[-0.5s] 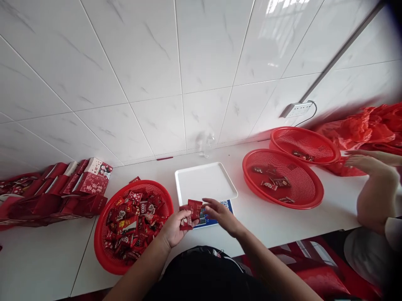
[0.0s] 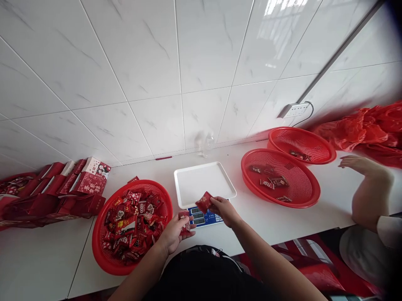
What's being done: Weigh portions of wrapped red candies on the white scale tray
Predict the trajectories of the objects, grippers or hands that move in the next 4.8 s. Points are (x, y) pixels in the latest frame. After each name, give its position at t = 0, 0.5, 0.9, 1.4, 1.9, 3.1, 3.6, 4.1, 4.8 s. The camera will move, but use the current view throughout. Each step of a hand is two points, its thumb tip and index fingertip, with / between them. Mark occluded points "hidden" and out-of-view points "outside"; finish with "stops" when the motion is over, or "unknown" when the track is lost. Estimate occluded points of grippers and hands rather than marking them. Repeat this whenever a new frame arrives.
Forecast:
plain red candy packet: (204, 201) (207, 191) stops
dark red patterned candy packet: (186, 227) (190, 226) (197, 221) (197, 225) (201, 222) (212, 225) (211, 225) (212, 224) (205, 199)
left hand: (190, 218)/(189, 214) (199, 230)/(195, 222) (160, 215)/(160, 208) (162, 224)/(165, 214) (161, 209)/(160, 206) (200, 181)/(197, 178) (197, 186)/(196, 182) (202, 191)/(201, 190) (170, 222)/(168, 218)
right hand: (208, 198)/(209, 200) (191, 229)/(193, 231) (200, 218)/(199, 223) (200, 221)/(199, 226) (204, 219)/(203, 225) (214, 223)/(212, 226) (213, 223)/(210, 226) (214, 221)/(211, 225) (208, 198)/(206, 201)

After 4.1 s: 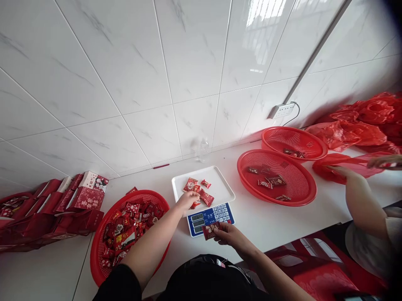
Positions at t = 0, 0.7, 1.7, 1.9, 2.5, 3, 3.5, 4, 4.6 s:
red plastic basket: (294, 144) (294, 144) (294, 144) (294, 144) (294, 144) (294, 144) (294, 144) (294, 144) (270, 182)
dark red patterned candy packet: (211, 231) (203, 205) (203, 185) stops
left hand: (200, 197)/(199, 196) (170, 232)/(167, 229) (195, 233)/(195, 235) (164, 222)/(166, 223) (164, 231)/(161, 215) (154, 226)/(151, 217) (154, 236)/(150, 238) (160, 234)/(158, 226) (158, 225)/(156, 223)
right hand: (213, 227)/(211, 231) (206, 204)/(205, 207) (195, 230)/(201, 237) (193, 231)/(198, 237) (201, 233)/(201, 235) (201, 233)/(201, 235) (202, 234)/(202, 236) (212, 220)/(212, 220) (250, 199)/(256, 191)

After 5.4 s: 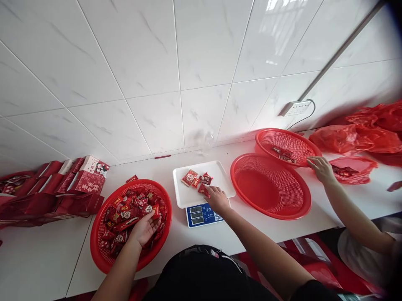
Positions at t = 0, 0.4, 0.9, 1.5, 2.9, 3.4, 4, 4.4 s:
plain red candy packet: (203, 190) (214, 187) (234, 180) (242, 187) stops
dark red patterned candy packet: (205, 179) (205, 179) (205, 179) (204, 182) (249, 183) stops
gold-edged red snack packet: (190, 178) (190, 178) (190, 178) (190, 178) (186, 180) (187, 178) (230, 169) (239, 175)
tiny orange-red candy: (195, 183) (195, 183) (195, 183) (195, 183) hidden (194, 179) (237, 167) (246, 175)
red candy with white emblem: hidden hidden hidden hidden hidden hidden (148, 217) (158, 208)
small orange-red candy: (156, 213) (159, 215) (160, 214) (160, 216) (154, 223) (155, 222) (158, 221) (168, 214)
left hand: (155, 212)/(155, 213) (156, 215)/(157, 214) (158, 215)/(158, 214) (159, 216)/(159, 217) (153, 222)/(151, 223) (154, 221)/(152, 222) (157, 219)/(155, 220) (167, 212)/(166, 211)
right hand: (206, 196)/(204, 188) (217, 190)/(213, 185) (231, 181)/(231, 174) (211, 187)/(204, 181) (190, 183)/(187, 176) (194, 178)/(194, 176) (237, 172)/(238, 170) (239, 183)/(239, 178)

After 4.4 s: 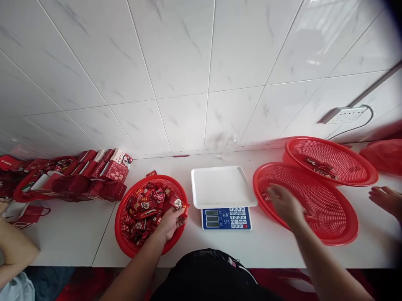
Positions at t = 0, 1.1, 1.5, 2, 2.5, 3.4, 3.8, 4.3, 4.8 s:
gold-edged red snack packet: (265, 183) (300, 208) stops
tiny orange-red candy: (274, 184) (310, 215) stops
red candy with white emblem: (177, 203) (217, 184) stops
small orange-red candy: (185, 211) (233, 196) stops
red and white candy: hidden hidden hidden hidden hidden (195, 204) (221, 196) (225, 194) (225, 194)
bunch of red wrapped candies: hidden hidden hidden hidden hidden (188, 207) (199, 212) (200, 222) (201, 217)
left hand: (186, 209)/(184, 208) (169, 198)/(166, 188) (175, 208)/(173, 198) (175, 202)/(169, 192) (177, 207)/(175, 199) (194, 200)/(194, 196) (206, 202)/(204, 204) (211, 211)/(210, 210) (214, 209)/(212, 203)
right hand: (265, 191)/(265, 186) (233, 203)/(234, 198) (230, 209)/(229, 205) (227, 212)/(226, 210) (227, 216)/(226, 214) (209, 212)/(205, 209) (222, 204)/(223, 197) (220, 204)/(217, 195) (225, 203)/(225, 205)

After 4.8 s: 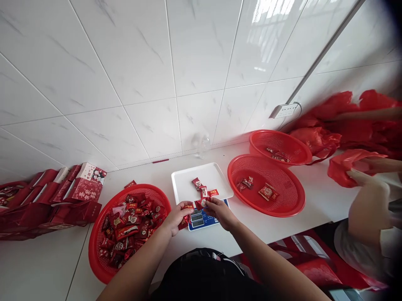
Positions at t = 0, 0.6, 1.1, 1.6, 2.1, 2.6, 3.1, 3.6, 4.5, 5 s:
small orange-red candy: (187, 206) (192, 191) stops
oblong red and white candy: (200, 204) (213, 195) (213, 183) (210, 181) stops
bunch of red wrapped candies: (184, 221) (186, 210) (176, 229) (181, 228) (193, 233) (197, 231) (200, 230) (210, 223) (162, 219) (153, 224)
small dark red candy: hidden hidden hidden hidden hidden hidden (144, 214) (198, 187) stops
left hand: (195, 210)/(193, 204) (190, 197)/(191, 199) (177, 217)/(178, 215) (182, 216)/(183, 213) (195, 224)/(194, 215) (152, 222)/(151, 219) (145, 215)/(146, 214) (195, 196)/(191, 190) (166, 217)/(163, 211) (157, 223)/(154, 218)
right hand: (204, 201)/(204, 203) (219, 198)/(220, 198) (215, 186)/(216, 184) (208, 194)/(206, 190) (196, 222)/(190, 221) (197, 228)/(196, 224) (200, 227)/(198, 222) (209, 223)/(204, 216) (200, 224)/(196, 215) (243, 197)/(249, 194)

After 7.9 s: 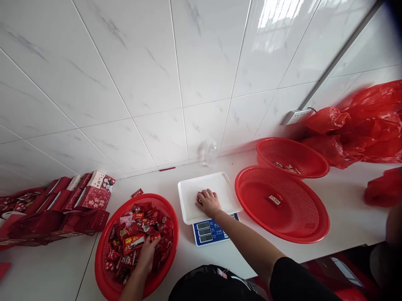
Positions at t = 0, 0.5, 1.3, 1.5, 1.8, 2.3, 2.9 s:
red candy with white emblem: (201, 198) (234, 189) hidden hidden hidden hidden hidden
small orange-red candy: (199, 202) (236, 191) hidden hidden hidden hidden hidden
oblong red and white candy: (203, 195) (234, 187) hidden hidden hidden hidden hidden
small dark red candy: (201, 200) (236, 189) hidden hidden hidden hidden hidden
handful of red wrapped candies: hidden hidden hidden hidden hidden (162, 223) (188, 228)
left hand: (160, 238)/(158, 233) (161, 235)/(159, 234) (92, 219)/(96, 214) (63, 215)/(68, 211) unknown
right hand: (197, 202)/(197, 195) (231, 189)/(232, 187) (237, 222)/(237, 212) (238, 237)/(236, 227) (231, 238)/(226, 229) (226, 239)/(220, 232) (209, 244)/(204, 224)

